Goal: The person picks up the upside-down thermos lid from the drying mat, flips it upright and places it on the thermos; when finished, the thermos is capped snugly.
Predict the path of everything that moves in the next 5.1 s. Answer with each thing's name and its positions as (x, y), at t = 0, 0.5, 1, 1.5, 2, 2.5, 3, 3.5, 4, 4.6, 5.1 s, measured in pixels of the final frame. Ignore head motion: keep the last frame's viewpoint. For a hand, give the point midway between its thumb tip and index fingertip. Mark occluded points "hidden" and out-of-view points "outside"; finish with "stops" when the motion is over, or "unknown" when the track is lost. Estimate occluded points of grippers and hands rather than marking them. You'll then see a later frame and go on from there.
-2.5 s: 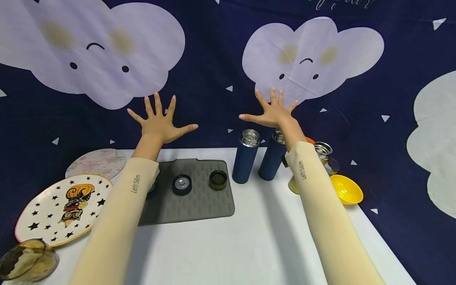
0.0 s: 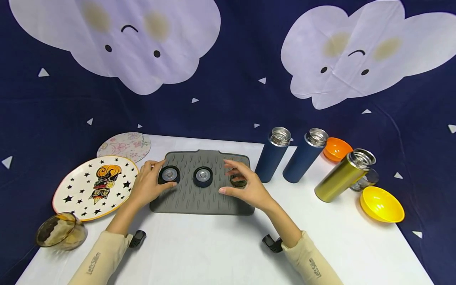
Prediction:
blue thermos lid with silver top: (169, 176) (169, 176) (180, 179) (199, 189) (206, 186) (213, 188) (208, 191) (209, 182) (221, 172) (233, 161) (264, 134)
left hand: (170, 172) (169, 175) (183, 180) (203, 190) (208, 188) (210, 181) (212, 189) (214, 182) (226, 173) (238, 162) (269, 134)
right hand: (223, 175) (213, 183) (208, 185) (209, 189) (213, 186) (216, 190) (215, 193) (222, 185) (249, 170) (278, 156) (277, 150)

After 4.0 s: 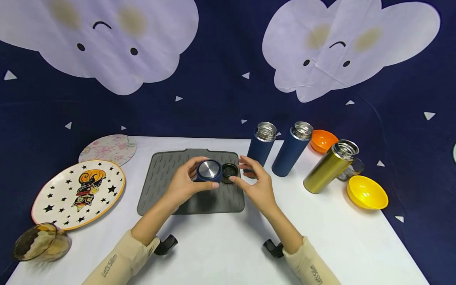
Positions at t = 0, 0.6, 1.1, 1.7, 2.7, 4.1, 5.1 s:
blue thermos lid with silver top: (209, 171) (220, 160) (249, 131) (266, 125) (266, 127) stops
left hand: (214, 172) (225, 160) (254, 130) (271, 124) (272, 128) unknown
right hand: (236, 168) (265, 152) (263, 146) (260, 144) (261, 142) (260, 142) (262, 147)

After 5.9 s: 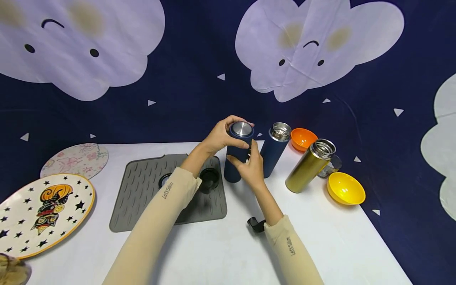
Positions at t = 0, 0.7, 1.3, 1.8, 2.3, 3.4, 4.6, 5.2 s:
blue thermos lid with dark top: (165, 181) (165, 181) (165, 181) (165, 181) (168, 183) (183, 195) (208, 172) (291, 128)
left hand: (249, 132) (222, 143) (163, 171) (166, 180) (171, 182) (189, 194) (219, 172) (294, 128)
right hand: (238, 146) (238, 148) (242, 153) (239, 166) (211, 178) (195, 193) (246, 167) (277, 146)

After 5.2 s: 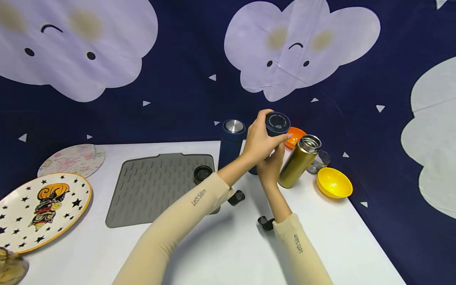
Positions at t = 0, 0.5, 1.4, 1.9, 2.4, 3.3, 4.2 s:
left hand: (281, 124) (277, 120) (274, 123) (270, 122) (274, 123) (275, 122) (276, 126)

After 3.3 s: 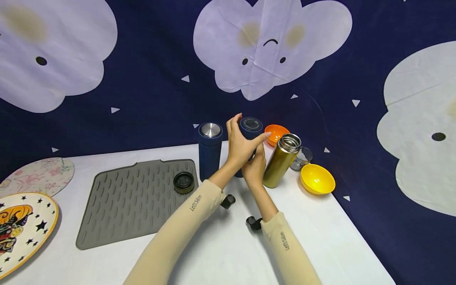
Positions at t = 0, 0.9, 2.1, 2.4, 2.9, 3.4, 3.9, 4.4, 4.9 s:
gold thermos lid: (184, 182) (184, 182) (184, 182) (184, 182) (184, 182) (184, 182) (181, 181) (180, 183) (175, 192)
left hand: (253, 123) (254, 126) (253, 127) (250, 130) (220, 180) (176, 176) (183, 181) (184, 183) (179, 193)
right hand: (250, 144) (249, 146) (251, 143) (249, 145) (248, 145) (241, 160) (211, 173) (197, 181) (184, 192)

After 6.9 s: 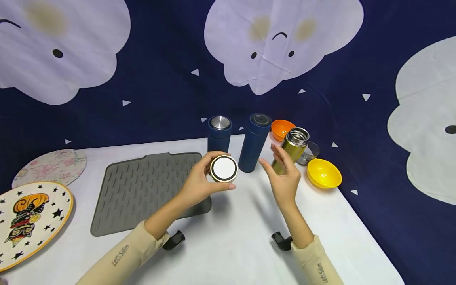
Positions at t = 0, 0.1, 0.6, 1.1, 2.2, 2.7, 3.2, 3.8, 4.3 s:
gold thermos lid: (224, 169) (229, 167) (259, 155) (293, 132) (303, 131) stops
left hand: (231, 171) (237, 170) (266, 156) (299, 132) (308, 130) stops
right hand: (267, 153) (274, 151) (298, 149) stops

